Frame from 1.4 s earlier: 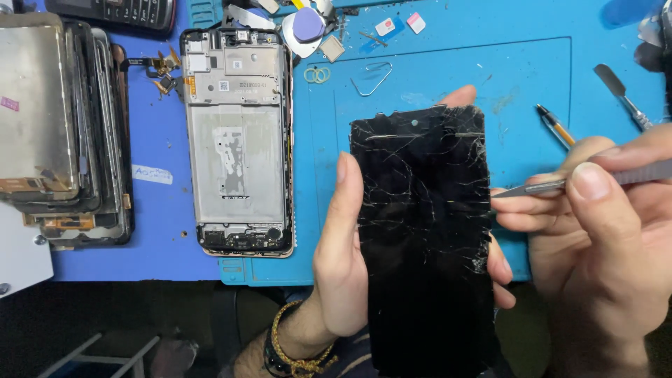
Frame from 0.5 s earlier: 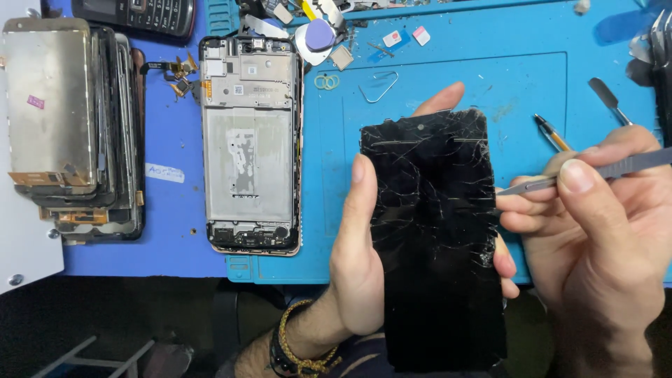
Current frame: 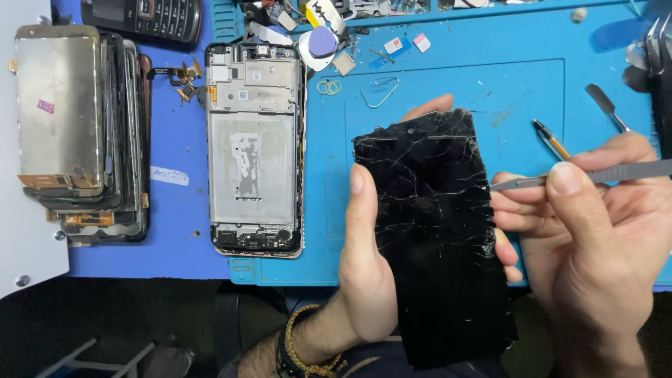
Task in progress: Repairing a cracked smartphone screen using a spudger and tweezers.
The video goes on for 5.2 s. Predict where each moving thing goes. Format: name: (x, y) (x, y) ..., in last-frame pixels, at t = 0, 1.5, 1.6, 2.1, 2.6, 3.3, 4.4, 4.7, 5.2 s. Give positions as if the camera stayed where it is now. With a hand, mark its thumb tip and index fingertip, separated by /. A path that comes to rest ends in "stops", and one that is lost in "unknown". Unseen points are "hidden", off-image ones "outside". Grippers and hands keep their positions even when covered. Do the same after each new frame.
cracked black smartphone screen: (438, 237) (434, 221) (443, 222) (424, 224) (424, 224) (430, 223) (427, 246) (427, 236) (425, 240)
metal scalpel: (601, 175) (589, 232) (593, 234) (637, 200) (632, 182) (663, 198) (618, 217) (614, 204) (626, 203)
left hand: (350, 158)/(445, 115) (371, 194)/(429, 107) (380, 220)/(433, 122) (337, 135)/(436, 101) (336, 141)/(440, 107) (339, 152)/(459, 88) (337, 165)/(437, 137) (336, 157)/(438, 134) (333, 151)/(446, 125)
right hand: (567, 169)/(580, 167) (526, 195)/(563, 195) (529, 191)/(569, 194) (592, 179)/(618, 183) (587, 163)/(628, 139) (599, 173)/(618, 157) (619, 209)/(563, 220) (629, 202)/(586, 204) (599, 207)/(580, 212)

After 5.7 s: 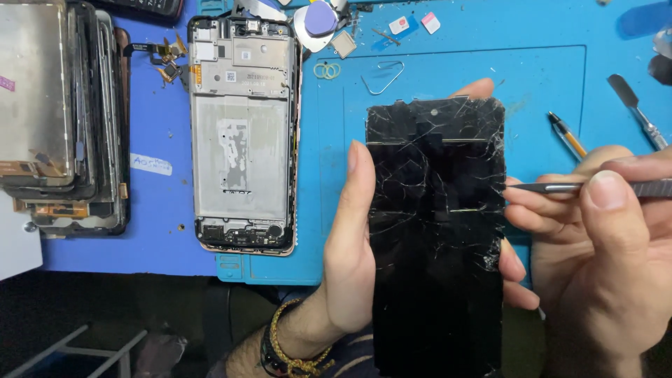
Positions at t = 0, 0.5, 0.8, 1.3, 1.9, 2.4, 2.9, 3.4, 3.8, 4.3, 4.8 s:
cracked black smartphone screen: (437, 235) (438, 236) (441, 236) (441, 227) (440, 225) (420, 225) (427, 234) (427, 229) (442, 240) stops
metal scalpel: (634, 188) (629, 189) (628, 180) (622, 184) (598, 222) (632, 196) (532, 289) (632, 199) (645, 176) (650, 178) (639, 173)
left hand: (349, 148)/(385, 108) (353, 145)/(406, 108) (364, 146)/(433, 112) (355, 176)/(414, 149) (362, 187)/(451, 121) (326, 137)/(430, 114) (329, 151)/(452, 121) (340, 143)/(447, 121) (354, 146)/(468, 132) (363, 142)/(475, 128) (364, 139)/(470, 127)
right hand: (605, 187)/(601, 189) (601, 187)/(600, 189) (603, 185)/(606, 180) (597, 175)/(614, 171) (568, 200)/(550, 204) (616, 203)/(595, 194) (510, 246)/(508, 211) (631, 200)/(626, 191) (615, 176)/(606, 172) (622, 164)/(591, 186) (606, 168)/(585, 187)

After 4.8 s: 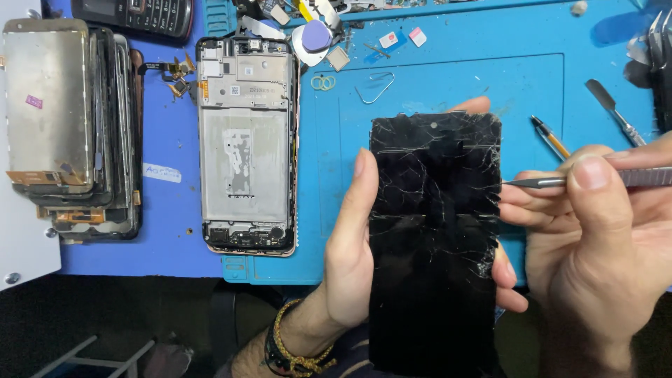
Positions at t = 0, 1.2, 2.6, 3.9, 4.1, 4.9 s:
metal scalpel: (625, 178) (620, 179) (623, 183) (610, 169) (610, 167) (605, 163)
left hand: (358, 148)/(459, 136) (358, 143)/(464, 131) (363, 155)/(463, 152) (367, 165)/(464, 158) (371, 163)/(470, 150) (366, 165)/(461, 136)
right hand: (593, 174)/(574, 192) (591, 180)/(577, 184) (594, 178)/(577, 188) (583, 166)/(612, 148) (579, 178)/(603, 169) (574, 169)/(591, 167)

